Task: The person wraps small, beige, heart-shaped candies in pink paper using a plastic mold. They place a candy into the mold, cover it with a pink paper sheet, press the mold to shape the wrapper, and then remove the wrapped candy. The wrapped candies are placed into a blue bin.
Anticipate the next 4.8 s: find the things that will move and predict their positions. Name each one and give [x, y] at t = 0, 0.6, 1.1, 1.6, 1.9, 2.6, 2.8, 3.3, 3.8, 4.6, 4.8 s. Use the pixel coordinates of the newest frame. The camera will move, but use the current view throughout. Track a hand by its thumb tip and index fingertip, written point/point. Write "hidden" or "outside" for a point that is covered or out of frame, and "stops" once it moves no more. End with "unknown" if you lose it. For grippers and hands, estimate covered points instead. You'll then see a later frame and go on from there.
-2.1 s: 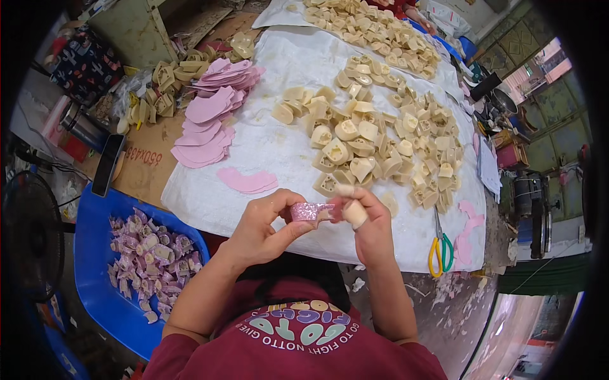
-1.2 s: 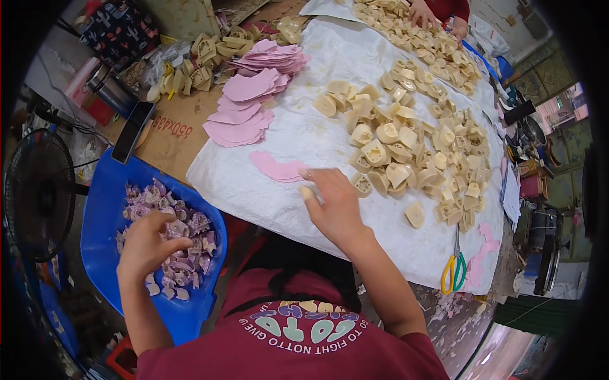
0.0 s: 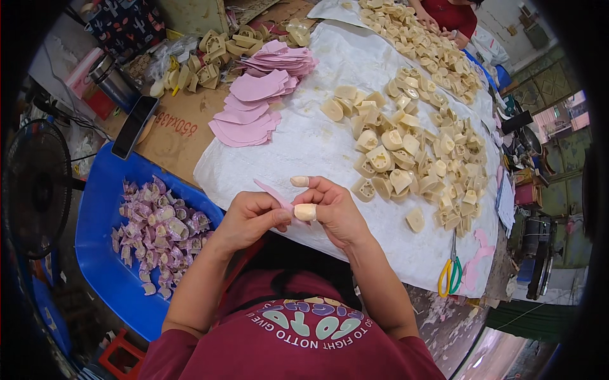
curved pink glitter strip: [280, 199] [272, 175] [335, 197] [334, 197] [332, 189] [340, 204] [345, 207] [355, 210] hidden hidden hidden
curved pink glitter strip: [282, 201] [277, 181] [304, 183] stops
beige plastic heel block: [415, 219] [415, 219] [415, 219] [411, 224] [402, 238] [351, 231] [355, 231] [357, 221] [354, 229] stops
left hand: [286, 214]/[288, 221] [264, 172]/[277, 168] [320, 196]/[334, 191] [316, 184]/[327, 179] [311, 177]/[321, 171] [330, 200]/[350, 196] [334, 203]/[354, 198] [333, 211]/[342, 205] [337, 226]/[344, 201] [344, 221]/[349, 217] [340, 220]/[342, 218]
right hand: [300, 208]/[295, 181] [309, 200]/[300, 182] [337, 213]/[342, 202] [411, 233]/[419, 219] [397, 245]/[408, 228] [349, 238]/[364, 225] [351, 239]/[366, 226] [359, 237]/[367, 221] [362, 240]/[362, 226] [345, 236]/[352, 224] [343, 236]/[350, 226]

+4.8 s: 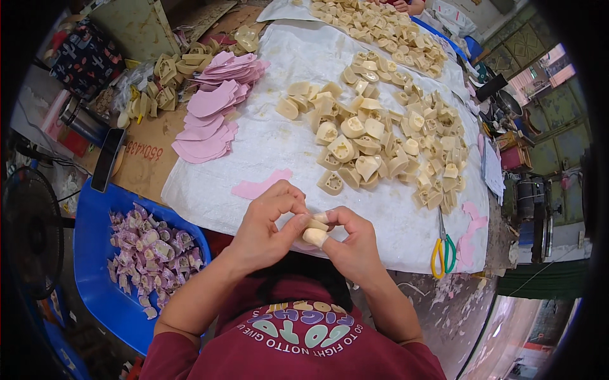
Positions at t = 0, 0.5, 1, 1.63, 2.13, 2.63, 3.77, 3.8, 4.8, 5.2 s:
curved pink glitter strip: hidden [327, 224] [309, 229] [309, 223] [309, 219] hidden hidden hidden [317, 236] [310, 227]
left hand: [305, 219]/[307, 216] [299, 243]/[300, 234] [306, 243]/[315, 237] [307, 220]/[312, 216] [319, 222]/[314, 217] [312, 216]/[307, 200] [308, 200]/[312, 174] [308, 199]/[312, 174] [317, 258]/[310, 178] [291, 240]/[314, 204]
right hand: [313, 234]/[319, 223] [343, 230]/[359, 188] [342, 237]/[331, 219] [322, 231]/[325, 214] [330, 225]/[327, 213] [331, 220]/[330, 212] [316, 213]/[308, 188] [314, 213]/[309, 187] [343, 203]/[325, 193] [325, 222]/[319, 215]

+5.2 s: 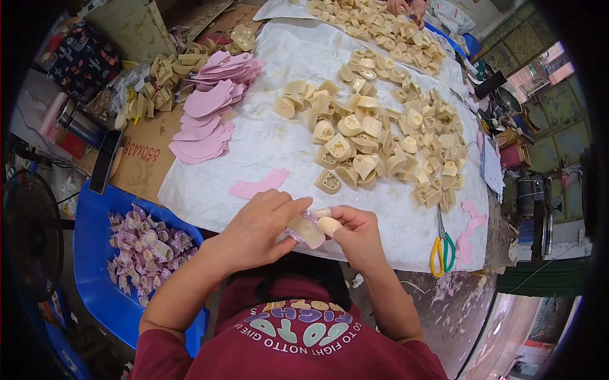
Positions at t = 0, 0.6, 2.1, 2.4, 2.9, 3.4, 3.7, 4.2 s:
curved pink glitter strip: [306, 226] [312, 236] [321, 207] [331, 202] [316, 206] [312, 210] [311, 207] [293, 243]
beige plastic heel block: [307, 231] [315, 229] [321, 212] [329, 208] [316, 208] [313, 214] [312, 212] [294, 251]
left hand: [288, 239]/[310, 203] [311, 240]/[306, 216] [316, 220]/[318, 196] [324, 220]/[326, 188] [313, 221]/[312, 204] [314, 223]/[310, 213] [308, 220]/[305, 210] [283, 259]/[285, 245]
right hand: [322, 221]/[316, 214] [333, 217]/[324, 208] [333, 216]/[325, 191] [343, 201]/[318, 209] [348, 198]/[335, 205] [334, 212]/[336, 188] [333, 209]/[335, 184] [304, 262]/[299, 258]

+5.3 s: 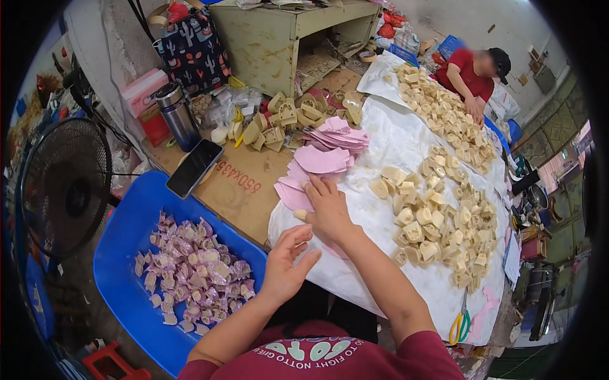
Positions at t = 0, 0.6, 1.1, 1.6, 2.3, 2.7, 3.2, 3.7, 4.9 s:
fanned stack of pink cutouts: [306, 178] [306, 178] [308, 184] [304, 179] [303, 173] [313, 172] [314, 219] [326, 236] [326, 236]
olive-tan hollow heel block: hidden hidden hidden hidden hidden hidden [306, 175] [306, 175] [283, 142]
beige plastic heel block: hidden hidden hidden hidden hidden hidden [329, 174] [329, 174] [338, 221]
left hand: [316, 253]/[309, 228] [287, 216]/[283, 207] [282, 213]/[282, 206] [290, 210]/[289, 201] [278, 194]/[280, 187] [281, 180]/[296, 182] [289, 211]/[311, 211] [298, 213]/[295, 200] [269, 157]/[269, 151]
right hand: [302, 211]/[307, 186] [334, 178]/[324, 160] [341, 169]/[332, 150] [326, 199]/[319, 178] [314, 198]/[315, 172] [320, 182]/[319, 169] [337, 249]/[325, 222] [364, 232]/[353, 205] [341, 227]/[335, 212]

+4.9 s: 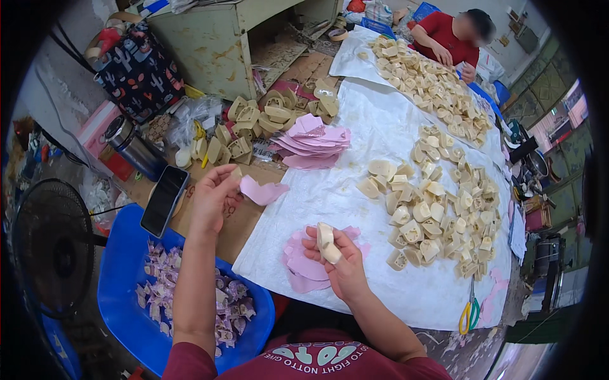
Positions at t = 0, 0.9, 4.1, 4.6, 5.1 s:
olive-tan hollow heel block: [235, 175] [261, 252] [224, 177] stops
beige plastic heel block: [324, 236] [312, 236] [428, 282] hidden hidden
thick bunch of pink glitter cutouts: [312, 140] [312, 140] [312, 140] [300, 142] [299, 143]
single pink cutout: [263, 192] [286, 251] hidden hidden hidden
left hand: [236, 177]/[236, 168] [259, 243]/[249, 228] unknown
right hand: [327, 245]/[319, 226] [317, 244]/[308, 225] [444, 252]/[459, 234] [312, 137]/[306, 124] [315, 149]/[309, 140]

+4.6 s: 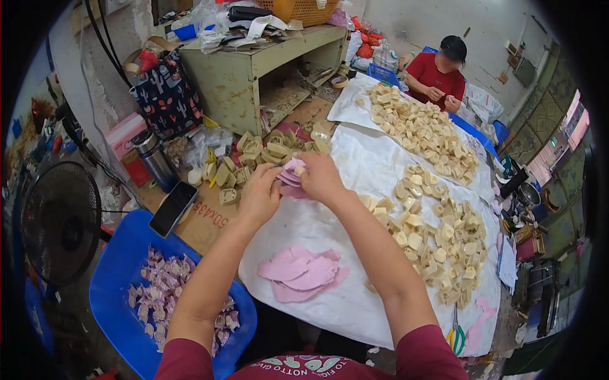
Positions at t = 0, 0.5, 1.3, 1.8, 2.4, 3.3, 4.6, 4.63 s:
thick bunch of pink glitter cutouts: [293, 175] [292, 175] [297, 173] [297, 174] [346, 142] [297, 219] [308, 227] [309, 227]
left hand: [278, 184]/[280, 172] [249, 169]/[258, 157] [265, 157]/[276, 138] [241, 161]/[241, 137] [287, 199]/[294, 190] [281, 195]/[281, 190] [306, 224]/[301, 220] [306, 223]/[301, 219]
right hand: [303, 171]/[299, 160] [305, 183]/[301, 174] [311, 192]/[303, 172] [313, 179]/[311, 163] [349, 157]/[352, 143] [325, 217]/[315, 208] [320, 232]/[330, 206] [319, 232]/[329, 206]

